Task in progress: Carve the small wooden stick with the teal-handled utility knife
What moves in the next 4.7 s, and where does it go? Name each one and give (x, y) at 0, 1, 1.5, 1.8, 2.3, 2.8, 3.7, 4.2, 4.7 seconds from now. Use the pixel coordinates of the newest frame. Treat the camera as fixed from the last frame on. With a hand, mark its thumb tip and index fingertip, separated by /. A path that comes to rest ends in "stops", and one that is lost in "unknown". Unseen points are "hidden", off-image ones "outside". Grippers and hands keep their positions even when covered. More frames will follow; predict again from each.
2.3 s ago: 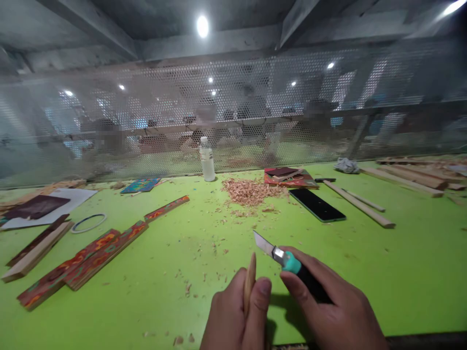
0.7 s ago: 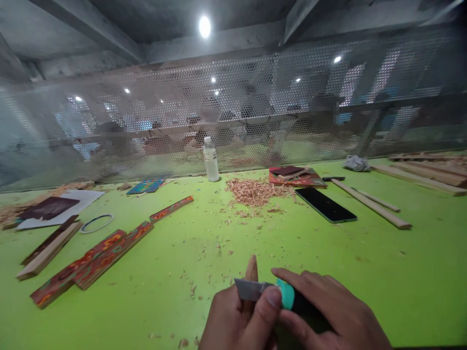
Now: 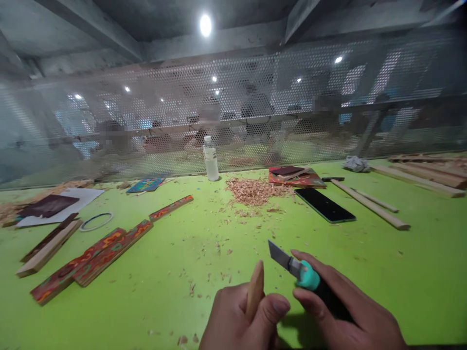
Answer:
small tapered wooden stick: (255, 291) (255, 290) (246, 298) (251, 279) (253, 291) (251, 296) (246, 289) (243, 286) hidden
teal and black utility knife: (308, 277) (296, 276) (297, 273) (297, 271) (297, 268) (290, 295) (302, 274) (291, 284) (291, 297)
left hand: (286, 285)/(272, 330) (274, 275)/(268, 307) (290, 297)/(276, 303) (292, 287)/(276, 330) (288, 280)/(274, 347) (286, 293)/(279, 297) unknown

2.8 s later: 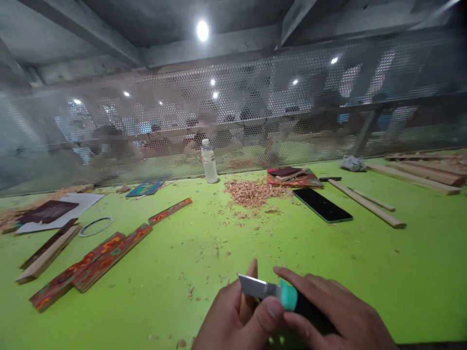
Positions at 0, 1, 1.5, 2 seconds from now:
small tapered wooden stick: (248, 298) (243, 292) (241, 288) hidden
teal and black utility knife: (288, 297) (299, 275) (289, 286) (289, 298)
right hand: (281, 306)/(277, 273) (291, 285)/(292, 259) (281, 301)/(280, 271) (282, 313)/(278, 277)

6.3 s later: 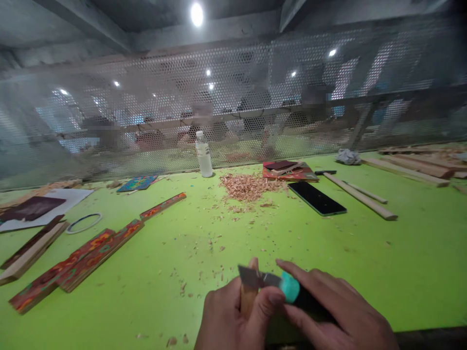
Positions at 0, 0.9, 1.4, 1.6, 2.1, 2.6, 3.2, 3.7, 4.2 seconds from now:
teal and black utility knife: (290, 288) (289, 294) (289, 299) (293, 273) (288, 298) (292, 293) (300, 268) (290, 284) (291, 294)
left hand: (279, 283)/(257, 318) (304, 330)/(272, 307) (296, 305)/(265, 334) (298, 308)/(263, 332) (291, 306)/(266, 311) (288, 290)/(266, 323) (290, 293)/(259, 328) unknown

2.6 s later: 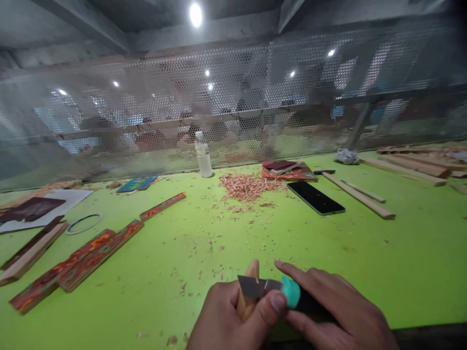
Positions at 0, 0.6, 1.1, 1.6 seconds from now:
teal and black utility knife: (290, 292) (299, 267) (289, 283) (290, 293)
right hand: (282, 304)/(277, 270) (289, 277)/(286, 251) (280, 295)/(278, 265) (283, 306)/(278, 269)

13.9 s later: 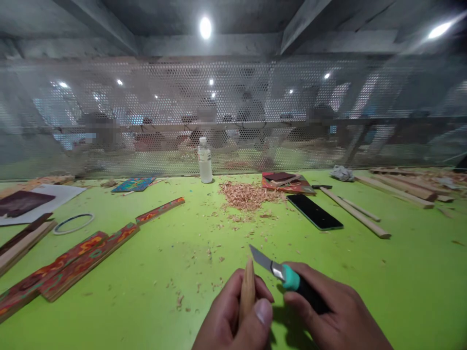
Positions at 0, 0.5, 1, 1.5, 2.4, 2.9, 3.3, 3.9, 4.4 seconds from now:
small tapered wooden stick: hidden hidden (246, 302) (245, 305) (244, 301) (252, 319) (248, 312) (243, 302) (243, 302)
teal and black utility knife: (290, 278) (281, 304) (291, 282) (283, 294) (291, 269) (289, 279) (283, 314) (296, 273) (283, 293)
right hand: (279, 292)/(277, 287) (274, 330)/(266, 292) (280, 292)/(276, 275) (278, 301)/(272, 276) (281, 278)/(278, 264) (279, 294)/(273, 271) (276, 340)/(264, 292) (286, 280)/(282, 265) (273, 306)/(270, 286)

